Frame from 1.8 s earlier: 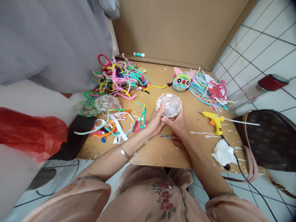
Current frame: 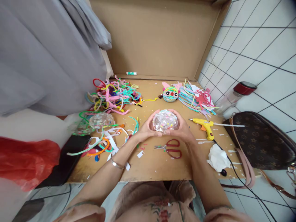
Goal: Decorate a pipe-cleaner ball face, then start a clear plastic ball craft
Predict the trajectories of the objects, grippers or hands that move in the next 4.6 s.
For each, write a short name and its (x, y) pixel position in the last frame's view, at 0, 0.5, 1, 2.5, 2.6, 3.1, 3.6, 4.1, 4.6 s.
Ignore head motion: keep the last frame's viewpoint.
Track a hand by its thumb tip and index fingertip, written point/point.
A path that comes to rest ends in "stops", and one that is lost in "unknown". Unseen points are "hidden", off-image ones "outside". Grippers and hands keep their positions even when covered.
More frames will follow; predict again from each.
clear faceted plastic ball: (165, 121) (169, 120) (166, 120) (159, 123) (158, 122) (158, 121) (159, 122) (160, 125) (161, 134)
left hand: (163, 135)/(160, 110) (156, 121)/(158, 114) (161, 124)/(157, 111) (164, 133)/(161, 113) (165, 132)/(160, 113) (163, 132)/(163, 116) (165, 132)/(164, 117) (165, 135)/(164, 115) (162, 145)/(167, 123)
right hand: (164, 132)/(167, 111) (176, 126)/(170, 107) (168, 125)/(169, 111) (154, 139)/(161, 110) (157, 131)/(161, 113) (166, 122)/(163, 122) (166, 122)/(164, 124) (166, 122)/(163, 122) (164, 128)/(165, 129)

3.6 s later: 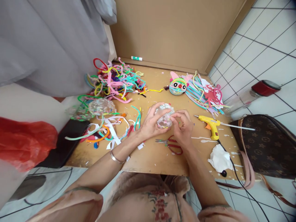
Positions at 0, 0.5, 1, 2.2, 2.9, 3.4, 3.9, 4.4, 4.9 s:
clear faceted plastic ball: (164, 116) (165, 119) (166, 128) (164, 119) (174, 119) (175, 122) (168, 116) (165, 112) (161, 109)
left hand: (169, 127)/(170, 110) (169, 130)/(171, 109) (165, 140)/(172, 118) (166, 129)/(168, 109) (169, 137)/(169, 102) (171, 137)/(177, 108) (165, 131)/(165, 104) (166, 119)/(159, 99) (155, 103)/(155, 101)
right hand: (173, 117)/(170, 118) (172, 117)/(169, 116) (170, 123)/(170, 124) (170, 117)/(169, 118) (181, 113)/(183, 115) unknown

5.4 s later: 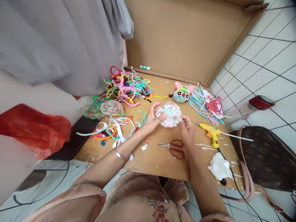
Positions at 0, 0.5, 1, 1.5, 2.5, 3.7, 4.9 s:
clear faceted plastic ball: (169, 115) (169, 116) (170, 118) (171, 117) (172, 122) (171, 122) (165, 119)
left hand: (165, 114)/(161, 104) (169, 123)/(164, 107) (169, 124)/(166, 108) (163, 114)/(162, 108) (167, 122)/(164, 116) (164, 117)/(170, 116) (153, 110)/(166, 109)
right hand: (179, 118)/(179, 120) (179, 118)/(178, 119) (178, 118)/(178, 119) (185, 118)/(183, 120) (184, 126)/(182, 124) (165, 131)/(185, 113) (177, 129)/(186, 109)

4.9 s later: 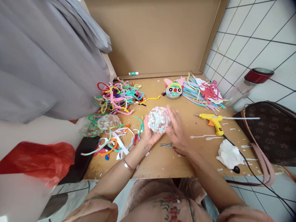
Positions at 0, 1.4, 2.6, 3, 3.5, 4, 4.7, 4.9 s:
clear faceted plastic ball: (159, 120) (163, 120) (165, 120) (165, 120) (166, 123) (166, 119) (153, 110) (155, 110)
left hand: (147, 113)/(159, 109) (152, 115)/(163, 113) (154, 114)/(163, 111) (151, 120)/(165, 112) (156, 140)/(166, 106) (161, 135)/(163, 106) (161, 118)/(148, 105) (161, 118)/(152, 107)
right hand: (170, 127)/(175, 105) (156, 130)/(170, 109) (158, 130)/(171, 109) (158, 130)/(173, 109) (157, 136)/(177, 114) (158, 134)/(176, 108) (162, 125)/(163, 115) (162, 126)/(163, 116)

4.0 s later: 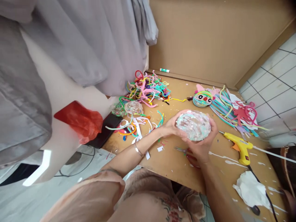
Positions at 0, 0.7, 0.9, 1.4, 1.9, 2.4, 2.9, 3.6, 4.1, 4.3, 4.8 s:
clear faceted plastic ball: (193, 126) (181, 112) (182, 113) (191, 118) (197, 122) (189, 124) (188, 125) (184, 127) (184, 127) (183, 138) (182, 140)
left hand: (187, 139)/(191, 112) (185, 122)/(178, 106) (184, 123)/(182, 109) (185, 130)/(193, 118) (187, 136)/(201, 129) (179, 124)/(180, 103) (183, 141)/(190, 110) (180, 142)/(188, 114) (179, 133)/(186, 116) (175, 139)/(189, 127) (175, 141)/(190, 129)
right hand: (180, 137)/(208, 118) (187, 129)/(188, 120) (187, 130)/(187, 121) (196, 127)/(194, 120) (200, 126)/(198, 117) (181, 134)/(198, 117) (177, 136)/(199, 119) (174, 136)/(193, 121) (183, 136)/(194, 116) (195, 131)/(190, 126) (193, 133)/(189, 131)

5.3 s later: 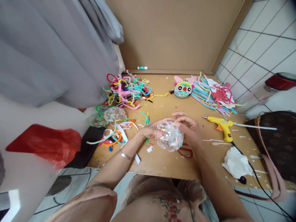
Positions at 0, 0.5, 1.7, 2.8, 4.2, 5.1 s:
clear faceted plastic ball: (169, 136) (169, 127) (170, 121) stops
left hand: (162, 137)/(176, 123) (160, 127)/(176, 115) (166, 123)/(170, 110) (167, 125)/(170, 110) stops
right hand: (175, 124)/(174, 125) (176, 132)/(171, 112) (167, 130)/(176, 112) (168, 134)/(174, 110) (165, 131)/(172, 108) (165, 131)/(172, 108)

